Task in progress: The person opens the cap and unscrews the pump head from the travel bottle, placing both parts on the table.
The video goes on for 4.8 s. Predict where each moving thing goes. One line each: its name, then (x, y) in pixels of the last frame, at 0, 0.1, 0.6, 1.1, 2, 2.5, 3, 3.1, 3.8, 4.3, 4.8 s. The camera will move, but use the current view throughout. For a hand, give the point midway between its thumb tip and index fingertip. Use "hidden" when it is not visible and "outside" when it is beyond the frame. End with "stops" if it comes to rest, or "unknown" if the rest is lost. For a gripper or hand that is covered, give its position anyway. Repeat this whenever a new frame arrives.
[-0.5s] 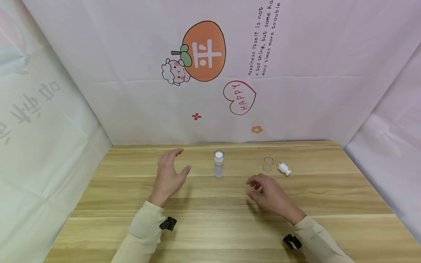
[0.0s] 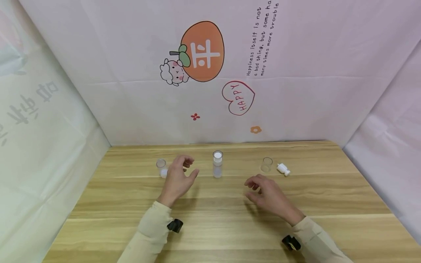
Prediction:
clear travel bottle body: (217, 170) (217, 170) (217, 170) (217, 170) (217, 169) (217, 168) (218, 168) (218, 168) (212, 174) (211, 179) (213, 181)
clear plastic cap: (218, 156) (218, 156) (218, 156) (218, 156) (217, 156) (217, 156) (220, 157) (221, 157) (224, 166) (227, 174) (230, 180)
white pump head: (218, 159) (218, 159) (218, 159) (218, 159) (217, 159) (217, 159) (219, 160) (220, 159) (222, 167) (224, 175) (226, 180)
left hand: (201, 166) (203, 167) (211, 168) (216, 168) (222, 166) (222, 166) (224, 166) (224, 166) (221, 173) (221, 179) (221, 182)
right hand: (250, 191) (249, 191) (247, 191) (247, 192) (247, 193) (247, 193) (247, 192) (247, 192) (243, 186) (238, 182) (234, 180)

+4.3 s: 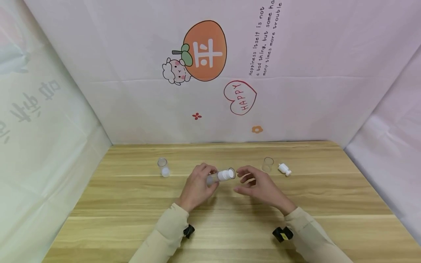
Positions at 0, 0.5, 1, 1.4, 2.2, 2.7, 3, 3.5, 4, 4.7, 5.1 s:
clear plastic cap: (229, 174) (231, 179) stops
white pump head: (226, 175) (228, 179) (230, 181) stops

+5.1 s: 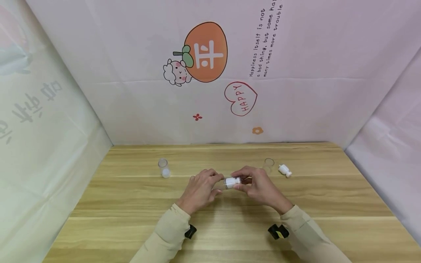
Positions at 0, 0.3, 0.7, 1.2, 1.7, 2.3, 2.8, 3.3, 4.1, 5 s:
clear travel bottle body: (218, 185) (218, 184) (217, 183) (217, 184) (214, 185) (208, 185) stops
clear plastic cap: (235, 181) (235, 181) (238, 179) (238, 180) (240, 179) (241, 176) (241, 172) (237, 171) (238, 169) (237, 167)
white pump head: (232, 182) (232, 181) (232, 180) (232, 181) (228, 181) (221, 181) (218, 180) stops
left hand: (227, 186) (227, 185) (228, 184) (227, 185) (223, 186) (217, 186) stops
right hand: (237, 183) (237, 182) (237, 182) (237, 182) (238, 180) (242, 176) (242, 172) (240, 168) (241, 166) (238, 165)

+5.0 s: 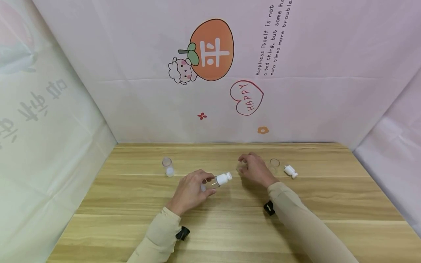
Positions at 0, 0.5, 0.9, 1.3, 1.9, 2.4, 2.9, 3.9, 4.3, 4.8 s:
clear travel bottle body: (209, 184) (209, 184) (209, 184) (210, 184) (211, 183) (213, 182) (216, 180) (220, 182) stops
white pump head: (224, 178) (224, 178) (224, 178) (224, 179) (227, 179) (228, 177) (230, 177) (235, 179) stops
left hand: (219, 186) (219, 186) (219, 186) (219, 186) (221, 186) (222, 183) (225, 182) (228, 182) stops
right hand: (243, 165) (242, 164) (241, 164) (242, 162) (245, 162) (246, 168) (241, 176) (235, 179) (234, 182) (235, 183)

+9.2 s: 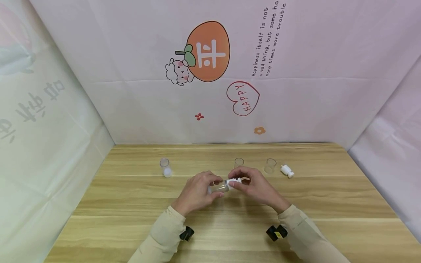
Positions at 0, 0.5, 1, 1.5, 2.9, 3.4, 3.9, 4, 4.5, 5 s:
clear travel bottle body: (218, 188) (217, 187) (217, 186) (217, 186) (216, 188) (209, 189) (202, 185) (201, 184) (198, 180) (196, 180)
white pump head: (234, 182) (234, 182) (235, 181) (234, 182) (234, 182) (234, 179) (225, 176) (223, 175) (216, 171) (213, 172)
left hand: (227, 189) (227, 187) (227, 186) (227, 188) (225, 190) (218, 189) (210, 185) (209, 184) (207, 181) (204, 180)
right hand: (233, 181) (233, 180) (235, 183) (234, 185) (233, 183) (233, 181) (224, 176) (222, 175) (216, 172) (214, 172)

